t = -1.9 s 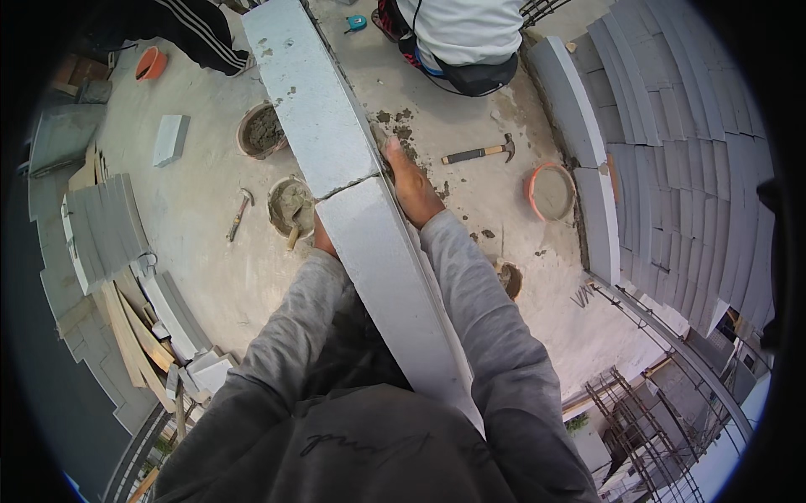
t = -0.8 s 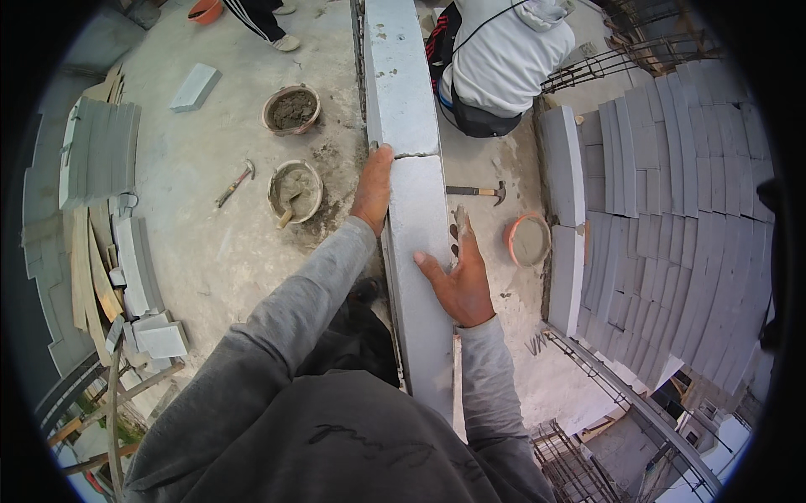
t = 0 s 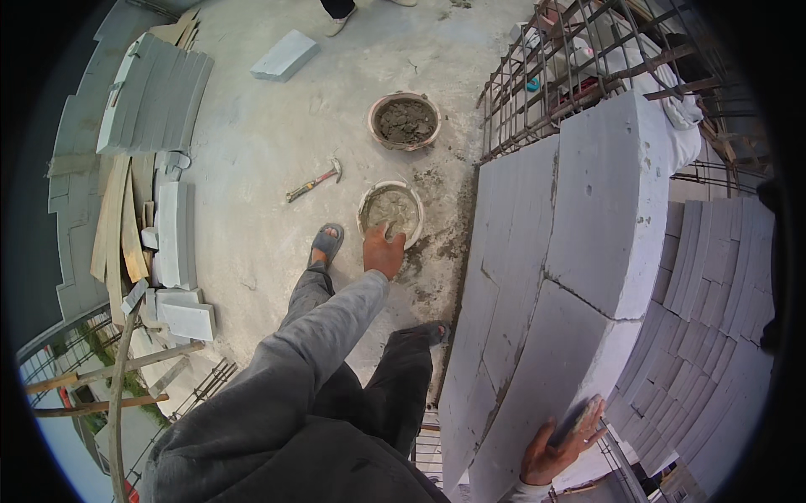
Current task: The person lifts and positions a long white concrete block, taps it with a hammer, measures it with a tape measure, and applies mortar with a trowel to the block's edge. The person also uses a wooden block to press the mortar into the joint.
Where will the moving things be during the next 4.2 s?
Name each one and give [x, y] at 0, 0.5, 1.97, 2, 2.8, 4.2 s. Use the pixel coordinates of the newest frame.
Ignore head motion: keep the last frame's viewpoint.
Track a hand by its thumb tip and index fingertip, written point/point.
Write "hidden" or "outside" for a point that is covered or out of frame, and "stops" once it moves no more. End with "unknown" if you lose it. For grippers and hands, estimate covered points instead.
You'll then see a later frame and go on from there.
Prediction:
red-handled claw hammer: [314, 182] [319, 180] outside outside outside [501, 501]
small cut piece of white block: hidden hidden outside outside outside [405, 499]
left hand: [401, 234]/[388, 223] [310, 190]/[309, 182] [502, 461]/[541, 469] [498, 469]/[538, 477] outside/[491, 499] outside/[497, 491]
right hand: [557, 421]/[593, 403] [613, 409]/[641, 416] outside outside outside [393, 491]/[388, 502]

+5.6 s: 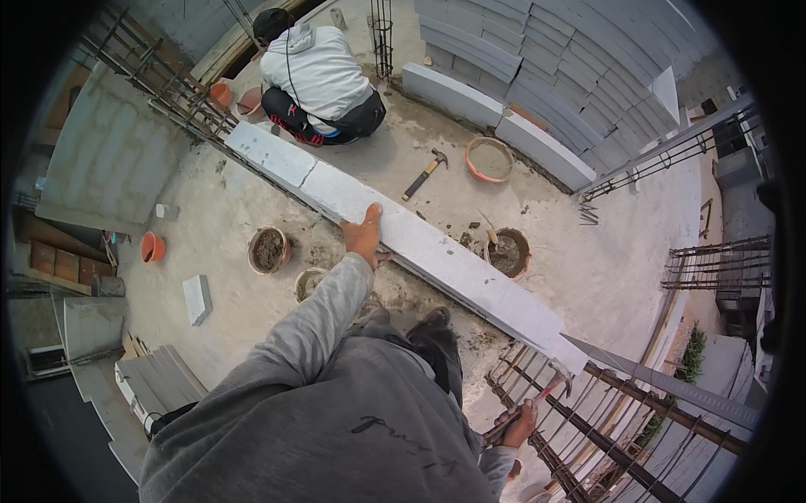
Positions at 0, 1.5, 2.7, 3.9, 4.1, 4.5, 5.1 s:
red-handled claw hammer: [529, 405] [527, 376] [605, 323] [548, 302] [546, 289] [487, 220] [386, 174]
left hand: [379, 202]/[359, 216] [356, 202]/[355, 215] [346, 209]/[347, 222] [352, 214]/[352, 230] [361, 219]/[358, 230] [376, 219]/[361, 220] [386, 223]/[363, 222]
right hand: [531, 401]/[525, 404] [531, 376]/[524, 375] [595, 344]/[608, 327] [557, 319]/[553, 306] [554, 308]/[552, 292] [491, 236]/[488, 222] [389, 182]/[387, 174]

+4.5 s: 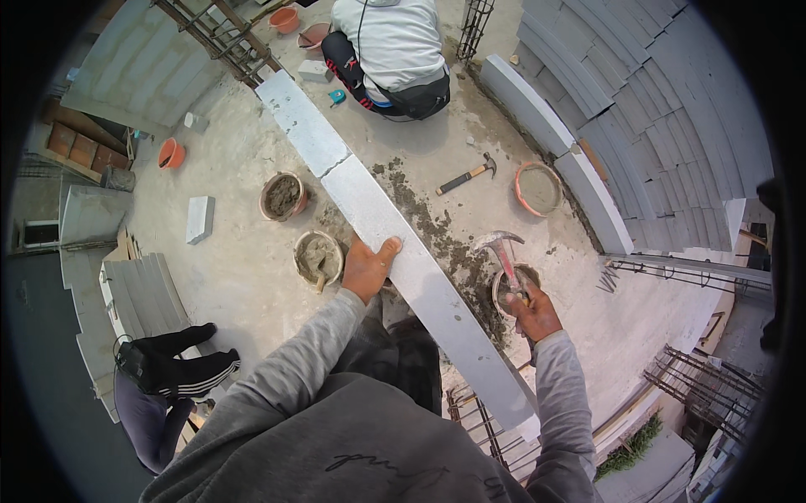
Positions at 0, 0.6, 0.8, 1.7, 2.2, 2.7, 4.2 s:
red-handled claw hammer: [513, 279] [425, 191] [448, 193] [483, 486] [488, 469] [477, 442] [446, 345]
left hand: [396, 239]/[381, 228] [406, 246]/[382, 232] [406, 245]/[381, 230] [322, 153]/[313, 159] [318, 150]/[311, 157] [315, 156]/[310, 162] [345, 166]/[327, 161]
right hand: [509, 300]/[513, 279] [426, 205]/[428, 189] [445, 213]/[450, 191] [484, 483]/[479, 482] [491, 463]/[489, 461] [468, 444]/[470, 441] [438, 388]/[461, 358]

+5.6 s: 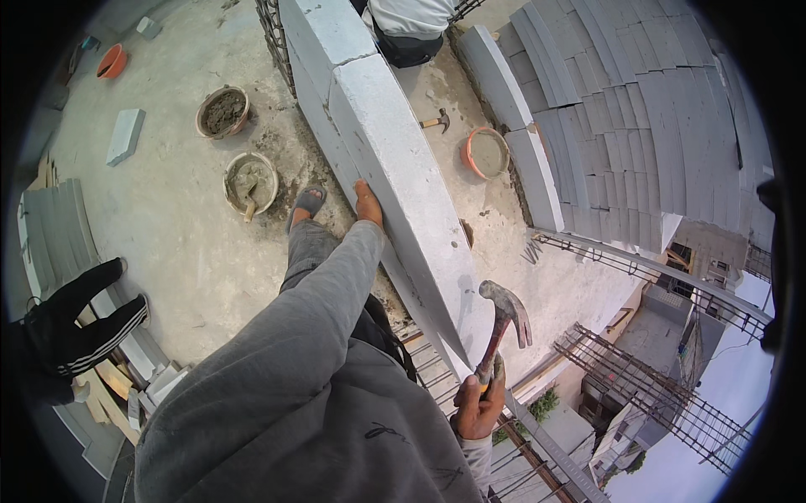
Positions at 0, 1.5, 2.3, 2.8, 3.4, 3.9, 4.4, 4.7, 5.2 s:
red-handled claw hammer: [489, 358] [439, 224] [288, 158] [296, 110] [433, 148] [399, 143] [391, 144] [410, 137] [435, 155]
left hand: [358, 181]/[374, 181] [435, 169]/[432, 237] [283, 121]/[290, 172] [267, 64]/[293, 117] [280, 94]/[301, 102] unknown
right hand: [474, 378]/[491, 356] [488, 300]/[481, 299] [360, 91]/[348, 111] [419, 132]/[417, 119] [437, 171]/[444, 158] [399, 158]/[405, 144] [398, 158]/[403, 141] [406, 153]/[408, 145] [434, 168]/[439, 160]

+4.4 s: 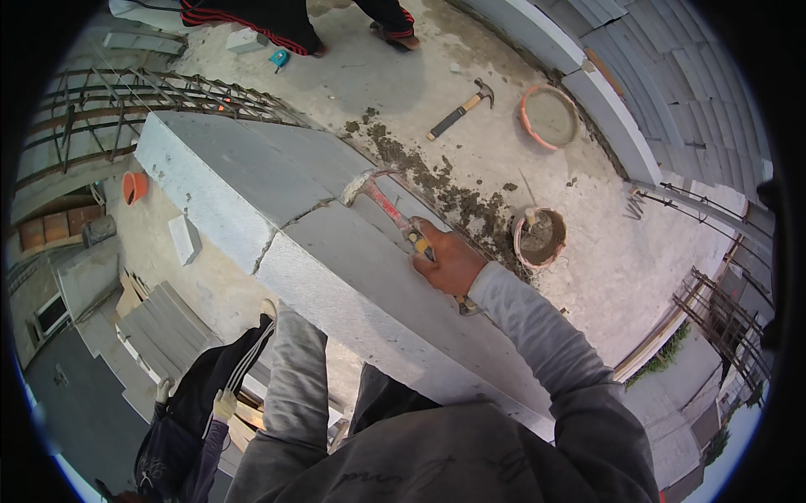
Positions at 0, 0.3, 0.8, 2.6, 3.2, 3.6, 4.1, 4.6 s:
red-handled claw hammer: [405, 229] [424, 210] [463, 224] [561, 466] [572, 388] [555, 386] [554, 388] [516, 398]
right hand: [418, 249]/[421, 211] [423, 244]/[429, 214] [462, 255]/[474, 219] [542, 473]/[552, 468] [554, 404]/[559, 394] [546, 404]/[554, 388] [543, 405]/[553, 391] [506, 412]/[514, 399]

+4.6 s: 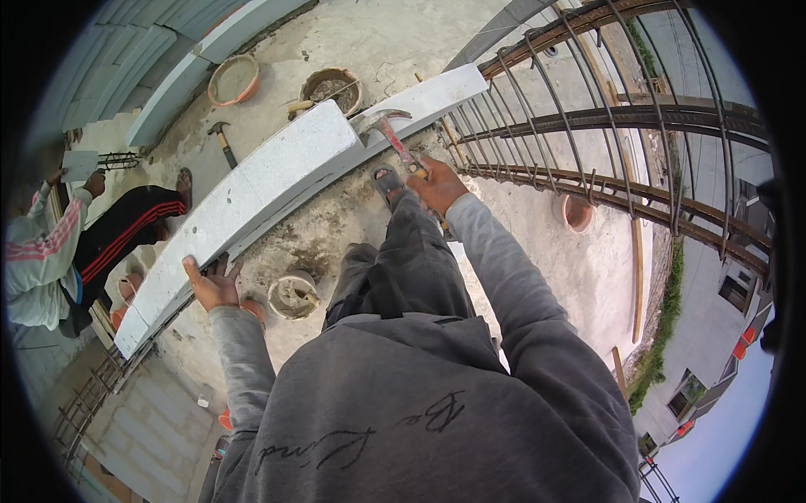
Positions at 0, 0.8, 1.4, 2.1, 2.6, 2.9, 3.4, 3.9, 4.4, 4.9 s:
red-handled claw hammer: [405, 156] [401, 162] [464, 167] [170, 255] [147, 282] [138, 290] [151, 274] [190, 191] [235, 205] [218, 233]
left hand: [186, 258]/[195, 253] [188, 249]/[198, 247] [200, 248]/[215, 251] [209, 232]/[223, 253] [213, 225]/[226, 253] [212, 226]/[227, 255] [207, 224]/[221, 254] [186, 253]/[213, 272] [189, 255]/[201, 293] [211, 303]/[230, 291]
right hand: [410, 174]/[424, 157] [395, 178]/[400, 173] [459, 184]/[461, 177] [206, 244]/[160, 244] [170, 269]/[142, 270] [157, 282]/[130, 283] [171, 262]/[147, 262] [222, 196]/[196, 182] [277, 190]/[233, 183] [242, 225]/[216, 230]

